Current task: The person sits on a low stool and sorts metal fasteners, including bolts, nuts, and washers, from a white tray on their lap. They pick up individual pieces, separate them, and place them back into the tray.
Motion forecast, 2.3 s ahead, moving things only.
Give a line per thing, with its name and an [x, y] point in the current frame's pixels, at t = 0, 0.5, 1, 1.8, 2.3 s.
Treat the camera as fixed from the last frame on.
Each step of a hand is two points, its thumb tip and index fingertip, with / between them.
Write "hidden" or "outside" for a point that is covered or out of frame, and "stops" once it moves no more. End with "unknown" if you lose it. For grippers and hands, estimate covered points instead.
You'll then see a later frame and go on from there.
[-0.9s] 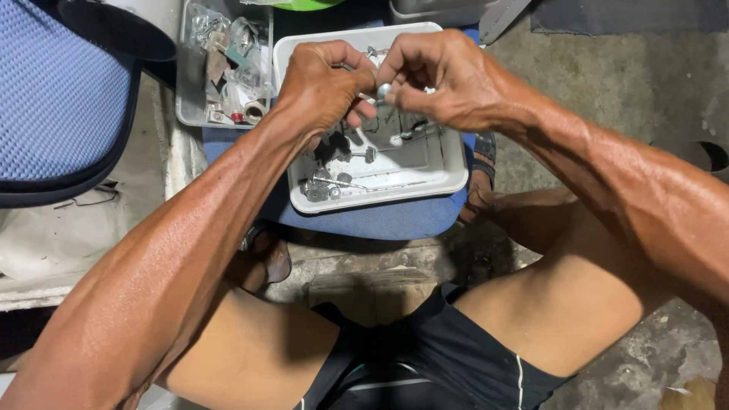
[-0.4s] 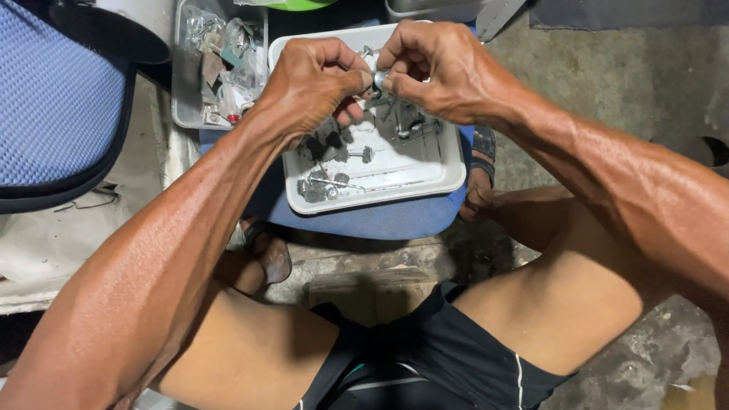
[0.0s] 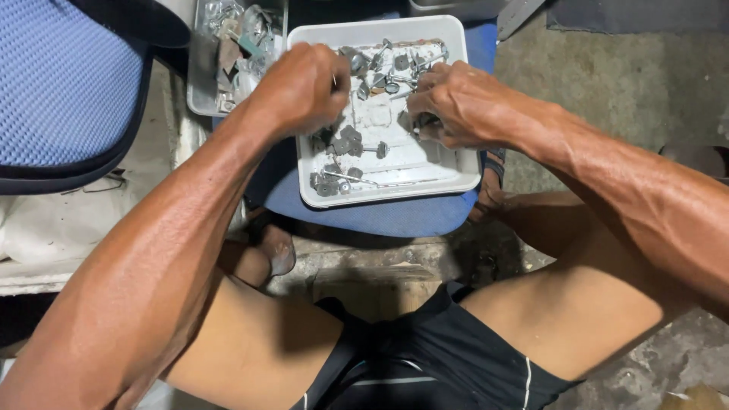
silver roofing nail with domed head: [365, 67] [321, 57] hidden hidden hidden
left hand: [332, 96]/[345, 105] [347, 137]/[344, 132] [362, 104]/[359, 103] [393, 107]/[383, 106] [339, 61]/[349, 58]
right hand: [430, 133]/[457, 128] [427, 118]/[421, 114] [411, 108]/[405, 109] [406, 103]/[403, 92] [440, 65]/[428, 70]

